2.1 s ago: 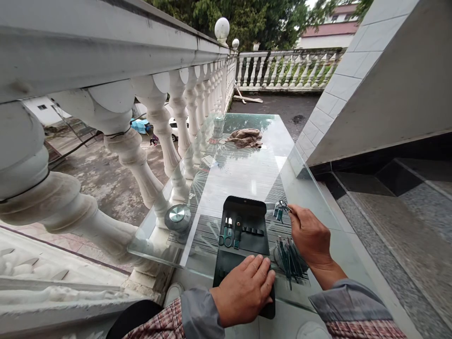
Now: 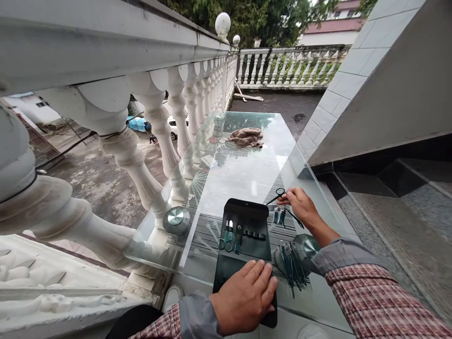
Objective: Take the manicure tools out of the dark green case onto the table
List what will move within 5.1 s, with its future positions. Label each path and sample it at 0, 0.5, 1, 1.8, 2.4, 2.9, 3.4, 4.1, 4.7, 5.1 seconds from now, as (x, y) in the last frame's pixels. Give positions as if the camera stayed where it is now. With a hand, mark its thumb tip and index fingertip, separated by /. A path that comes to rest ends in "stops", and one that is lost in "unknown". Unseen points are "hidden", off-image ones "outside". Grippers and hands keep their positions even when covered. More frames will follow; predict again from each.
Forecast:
small black scissors: (277, 196) (281, 205) hidden hidden hidden hidden hidden hidden hidden hidden
dark green nail clipper: (238, 239) (238, 239) (238, 239) (238, 239) (238, 241) (241, 229) (255, 220) (269, 217) (269, 219) (268, 214)
left hand: (276, 308)/(276, 279) (276, 307)/(275, 278) (277, 307)/(276, 278) (278, 308)/(277, 280) (274, 304)/(277, 286) (272, 304)/(286, 287) (274, 306)/(273, 280) (272, 304)/(271, 276) stops
right hand: (285, 191)/(287, 193) (286, 206)/(285, 210) (271, 232)/(266, 232) (245, 227)/(239, 218) (237, 228)/(234, 228) (241, 225)/(237, 220) (260, 212)/(263, 207) (271, 205)/(271, 205) (272, 211)/(268, 210) (269, 213)/(263, 212)

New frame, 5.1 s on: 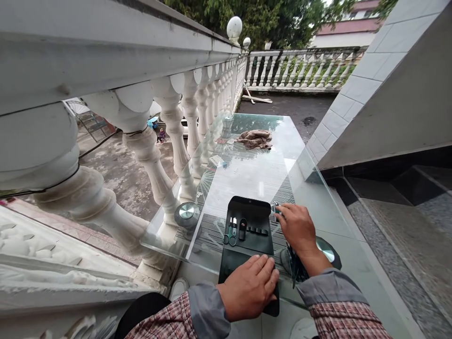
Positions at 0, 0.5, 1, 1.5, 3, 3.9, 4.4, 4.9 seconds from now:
silver-tipped green tweezers: (234, 226) (234, 226) (235, 225) (236, 221) (277, 204) hidden hidden hidden
green-handled manicure scissors: (230, 236) (230, 236) (230, 236) (230, 236) (230, 236) (227, 237) (229, 239) (237, 245)
left hand: (277, 297)/(277, 271) (277, 297)/(279, 281) (278, 298)/(288, 282) (278, 298)/(284, 282) (278, 295)/(275, 270) (272, 295)/(280, 288) (274, 295)/(283, 289) unknown
right hand: (276, 211)/(270, 210) (241, 227)/(232, 227) (238, 231)/(235, 225) (240, 221)/(234, 219) (281, 204)/(280, 208) (234, 246)/(233, 247) (235, 249)/(233, 254) (247, 248)/(249, 259)

